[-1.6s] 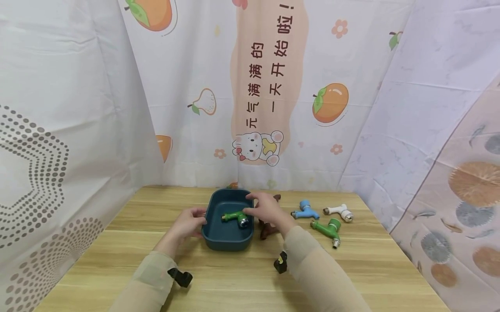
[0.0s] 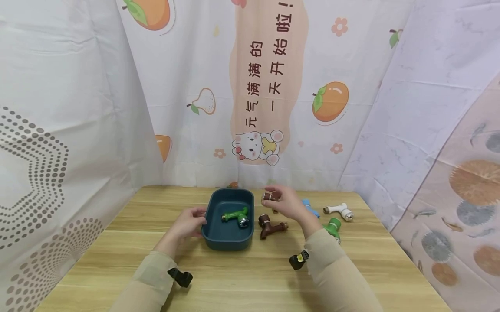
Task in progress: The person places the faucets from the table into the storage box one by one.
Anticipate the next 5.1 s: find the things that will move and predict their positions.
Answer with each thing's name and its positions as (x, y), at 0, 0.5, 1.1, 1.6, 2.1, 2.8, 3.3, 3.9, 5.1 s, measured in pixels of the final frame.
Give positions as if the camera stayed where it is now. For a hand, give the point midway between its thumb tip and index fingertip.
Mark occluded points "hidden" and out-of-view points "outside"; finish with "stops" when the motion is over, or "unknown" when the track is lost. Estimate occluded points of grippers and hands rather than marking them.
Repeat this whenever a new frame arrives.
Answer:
right hand: (261, 197) (268, 198) (272, 204) (274, 210) (275, 216) (274, 223) (273, 225) (273, 228) (275, 233)

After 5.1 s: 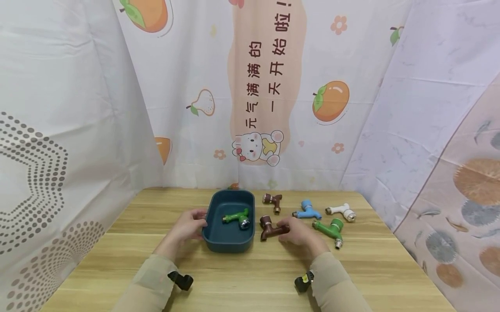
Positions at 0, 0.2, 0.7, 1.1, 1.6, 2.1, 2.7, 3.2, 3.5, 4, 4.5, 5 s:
brown faucet: (270, 230) (270, 230) (270, 230) (270, 229) (270, 228) (271, 221) (277, 215) (278, 214) (277, 213) (272, 211) (268, 206) (264, 201)
right hand: (277, 234) (277, 235) (278, 236) (279, 237) (278, 234) (280, 229) (285, 223) (285, 221) (285, 220) (280, 217) (276, 214) (271, 209)

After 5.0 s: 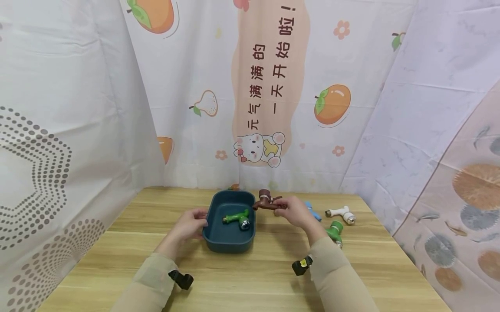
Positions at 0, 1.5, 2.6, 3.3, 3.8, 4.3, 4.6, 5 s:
brown faucet: (265, 202) (246, 192) (233, 202) (236, 204) (233, 209) stops
right hand: (272, 210) (253, 200) (239, 209) (238, 208) (239, 206) (241, 200) (245, 193) (249, 189)

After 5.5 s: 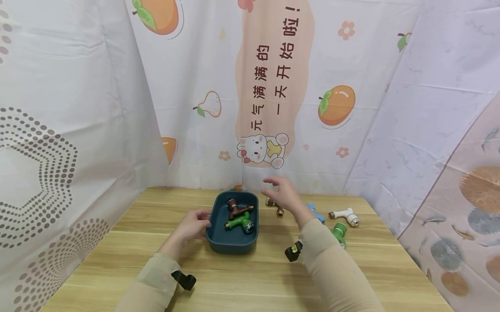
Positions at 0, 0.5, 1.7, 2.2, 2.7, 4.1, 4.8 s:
right hand: (260, 186) (269, 186) (275, 204) (275, 211) (276, 214) (276, 226) (278, 220)

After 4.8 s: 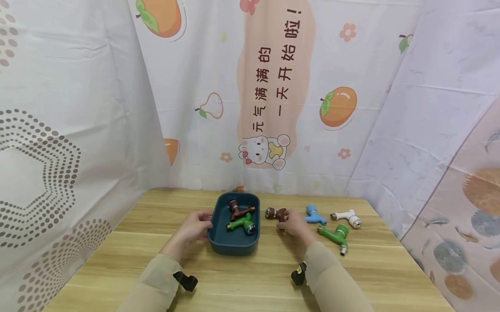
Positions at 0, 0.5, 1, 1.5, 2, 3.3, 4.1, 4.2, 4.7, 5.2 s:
brown faucet with chrome cap: (279, 215) (278, 214) (276, 215) (276, 211) (279, 195) (279, 191) (268, 192) (266, 192) (256, 194) (247, 199)
right hand: (279, 221) (279, 222) (279, 221) (279, 220) (281, 206) (281, 202) (272, 202) (270, 203) (262, 206) (253, 210)

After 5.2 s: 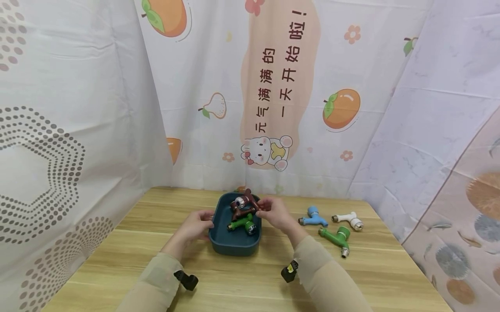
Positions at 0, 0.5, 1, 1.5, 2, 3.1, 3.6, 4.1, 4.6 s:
brown faucet with chrome cap: (248, 199) (238, 206) (236, 209) (235, 213) (227, 233) stops
right hand: (255, 211) (248, 216) (246, 219) (244, 224) (242, 221) (254, 214) (263, 209) (276, 205) (292, 201)

